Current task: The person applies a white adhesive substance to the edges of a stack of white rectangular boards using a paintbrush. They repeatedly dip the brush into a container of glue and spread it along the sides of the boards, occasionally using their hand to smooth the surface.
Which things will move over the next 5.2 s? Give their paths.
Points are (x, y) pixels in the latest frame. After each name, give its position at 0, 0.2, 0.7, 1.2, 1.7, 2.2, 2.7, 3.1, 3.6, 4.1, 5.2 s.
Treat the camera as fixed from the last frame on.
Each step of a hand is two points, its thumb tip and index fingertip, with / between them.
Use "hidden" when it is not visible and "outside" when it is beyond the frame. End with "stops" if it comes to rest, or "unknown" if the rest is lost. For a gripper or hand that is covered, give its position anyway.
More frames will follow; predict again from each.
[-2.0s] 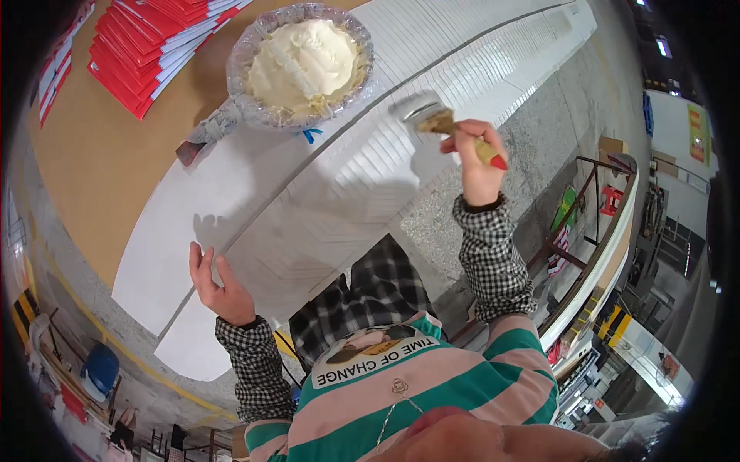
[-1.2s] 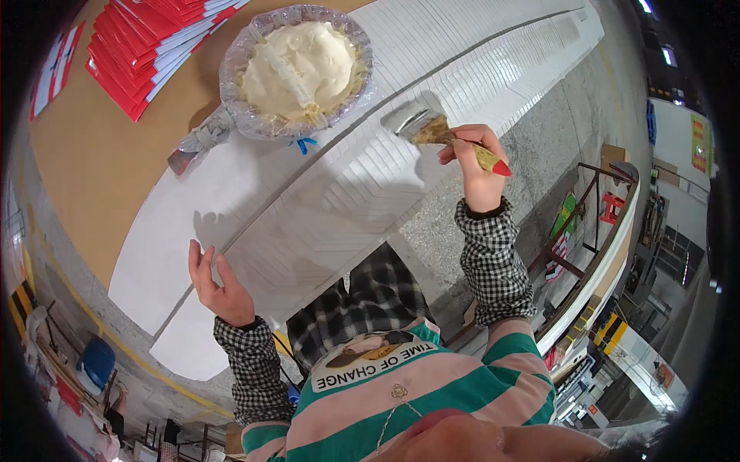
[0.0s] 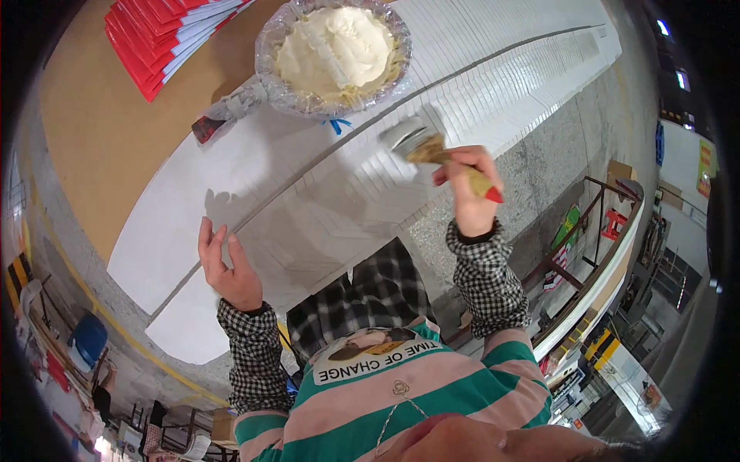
wide paintbrush with red-tipped wooden handle: (439, 155) (407, 188) (382, 207) (450, 157) (421, 200) (506, 130) (542, 142) (508, 125) (285, 142) (293, 151) (425, 172)
plastic-lined glue pot with handle: (332, 58) (332, 58) (332, 58) (332, 58) (332, 58) (332, 58) (322, 56) (254, 124) (261, 152) (267, 119) (267, 119)
left hand: (230, 240)/(223, 229) (229, 238)/(222, 225) (223, 242)/(216, 229) (220, 248)/(213, 235) (218, 246)/(210, 232) (238, 183)/(214, 153) (244, 104)/(243, 78) (192, 188)/(186, 168) (184, 211)/(169, 181) (159, 278)/(149, 269) (223, 270)/(213, 255)
right hand: (451, 171)/(450, 164) (433, 191)/(436, 181) (400, 217)/(404, 205) (462, 167)/(463, 164) (439, 210)/(443, 203) (506, 143)/(507, 145) (558, 152)/(556, 147) (547, 139)/(534, 120) (284, 137)/(290, 132) (301, 135)/(303, 142) (482, 174)/(464, 166)

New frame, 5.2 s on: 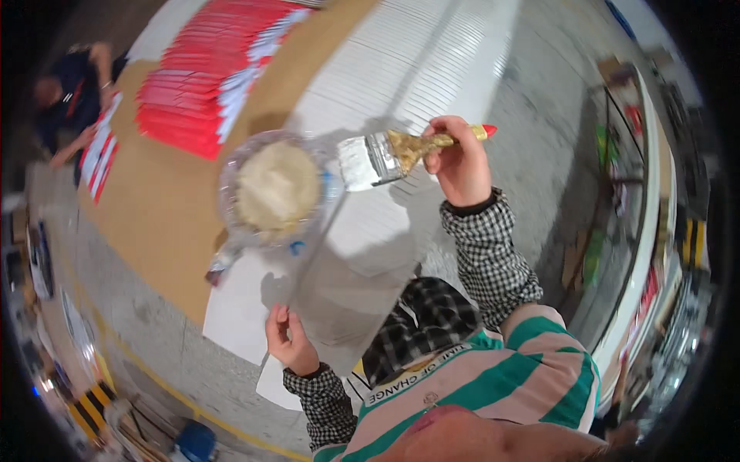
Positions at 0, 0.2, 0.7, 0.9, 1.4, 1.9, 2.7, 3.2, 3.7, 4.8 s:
wide paintbrush with red-tipped wooden handle: (412, 148) (469, 165) (496, 207) (493, 207) (483, 189) (484, 177) (473, 179) (472, 179) (477, 160) (452, 227)
fanned stack of white die-cut boards: (387, 202) (387, 202) (387, 202) (387, 202) (421, 145) (421, 141) (411, 141) (410, 140) (405, 142) (397, 154)
left hand: (292, 316)/(279, 305) (340, 282)/(333, 271) (401, 208)/(370, 178) (393, 215)/(377, 173) (389, 208)/(386, 159) (389, 209)/(383, 157) (389, 210)/(381, 163) (387, 208)/(385, 159) (392, 209)/(384, 161) (396, 205)/(389, 159)
right hand: (455, 121)/(439, 125) (515, 152)/(500, 157) (525, 197)/(514, 200) (520, 198)/(510, 201) (508, 182)/(498, 183) (500, 171)/(496, 173) (489, 171)/(487, 174) (486, 169)/(483, 174) (490, 161)/(489, 164) (458, 222)/(461, 223)

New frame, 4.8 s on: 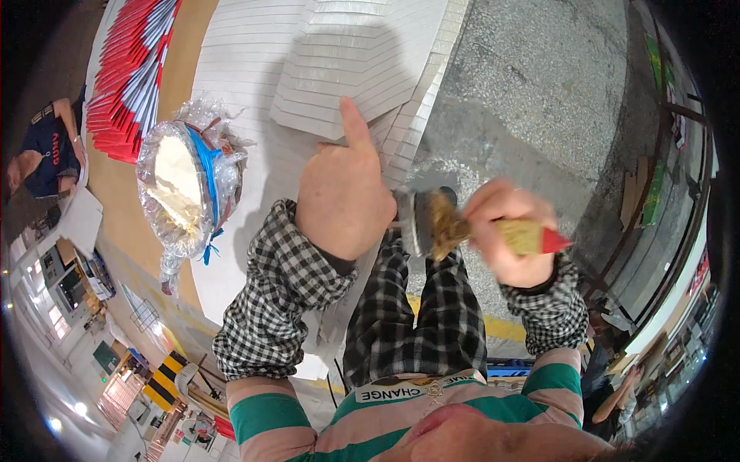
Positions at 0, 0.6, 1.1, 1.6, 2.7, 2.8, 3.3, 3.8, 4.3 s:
wide paintbrush with red-tipped wooden handle: (462, 229) (476, 257) (512, 290) (473, 278) (434, 274) (411, 294) (411, 303) (441, 332) (439, 345)
fanned stack of white die-cut boards: (345, 92) (352, 98) (342, 166) (330, 175) (325, 181) (324, 180) (325, 182) (326, 185) (312, 217)
left hand: (366, 182)/(336, 104) (377, 173)/(335, 104) (369, 253)/(303, 211) (347, 261)/(309, 210) (339, 268)/(308, 207) (342, 268)/(312, 208) (343, 267)/(310, 208) (346, 258)/(302, 204) (343, 303)/(299, 279)
right hand: (476, 219)/(481, 219) (496, 255)/(498, 254) (536, 283)/(530, 285) (509, 272)/(501, 271) (441, 274)/(447, 273) (418, 297)/(425, 297) (417, 305)/(423, 304) (465, 336)/(461, 333) (462, 344)/(457, 341)

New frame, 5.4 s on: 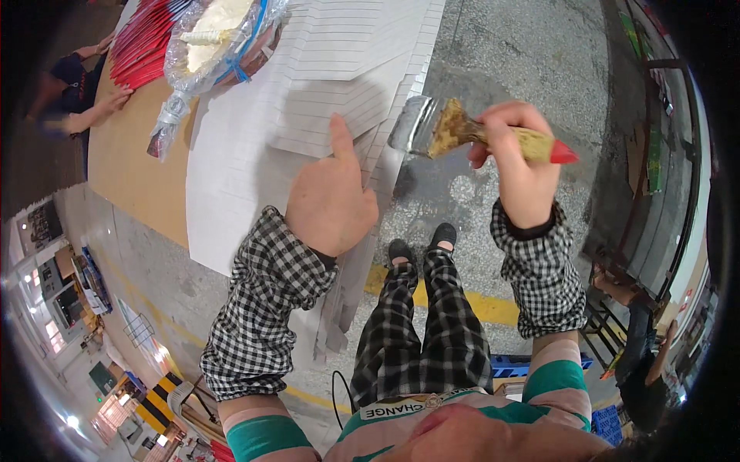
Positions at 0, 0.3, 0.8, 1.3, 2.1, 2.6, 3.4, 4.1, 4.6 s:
wide paintbrush with red-tipped wooden handle: (468, 132) (462, 166) (465, 189) (510, 241) (474, 237) (456, 251) (430, 297) (489, 305) (472, 318)
fanned stack of white die-cut boards: (349, 64) (351, 64) (351, 69) (347, 105) (351, 133) (348, 136) (344, 143) (335, 168) (327, 193)
left hand: (357, 194)/(324, 125) (360, 186)/(329, 120) (365, 185)/(332, 119) (379, 210)/(334, 159) (345, 266)/(322, 205) (347, 267)/(332, 206) (352, 263)/(335, 203) (367, 271)/(321, 242) (343, 294)/(316, 268)
right hand: (484, 144)/(490, 147) (477, 165)/(479, 169) (491, 180)/(490, 186) (541, 237)/(532, 237) (501, 232)/(494, 231) (471, 240)/(470, 238) (443, 295)/(446, 295) (514, 306)/(508, 303) (497, 312)/(491, 311)

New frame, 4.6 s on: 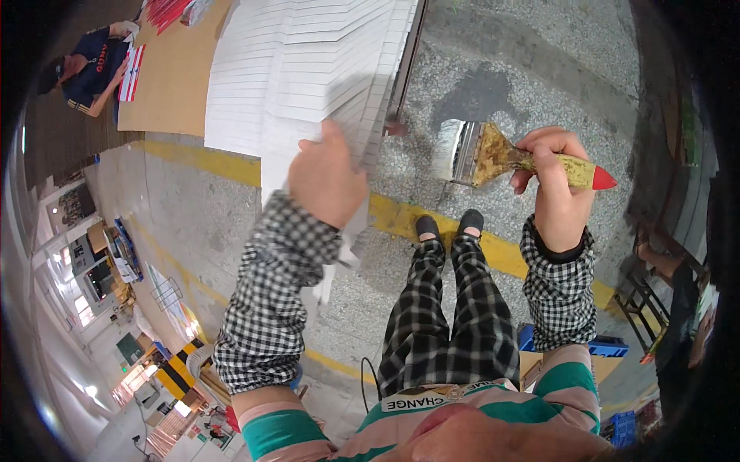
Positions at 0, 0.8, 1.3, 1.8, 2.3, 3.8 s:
wide paintbrush with red-tipped wooden handle: (511, 159) (442, 103) (432, 131) (434, 148) (496, 176) (408, 201)
fanned stack of white die-cut boards: (338, 49) (341, 27) (340, 34) (336, 42) (329, 74) (326, 67)
left hand: (356, 170)/(326, 134) (346, 164)/(337, 137) (347, 163)/(337, 136) (349, 157)/(337, 135) (373, 179)/(333, 137) (334, 186)/(334, 166)
right hand: (541, 146)/(534, 150) (458, 97)/(459, 101) (451, 130)/(453, 131) (450, 146)/(453, 145) (527, 169)/(519, 170) (414, 197)/(418, 198)

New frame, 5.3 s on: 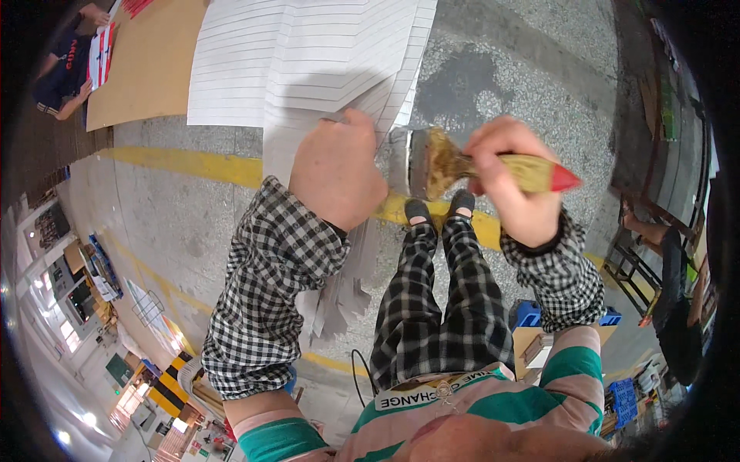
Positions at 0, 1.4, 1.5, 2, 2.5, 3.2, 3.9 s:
wide paintbrush with red-tipped wooden handle: (465, 166) (565, 94) (563, 29) hidden hidden hidden hidden
fanned stack of white die-cut boards: (347, 40) outside outside outside outside outside outside
left hand: (356, 165)/(346, 137) (361, 187)/(334, 138) (373, 184)/(339, 141) (425, 193)/(378, 162) (405, 206)/(373, 174) (272, 98)/(271, 97) outside
right hand: (476, 166)/(478, 169) (592, 76)/(587, 85) (591, 12)/(588, 21) unknown

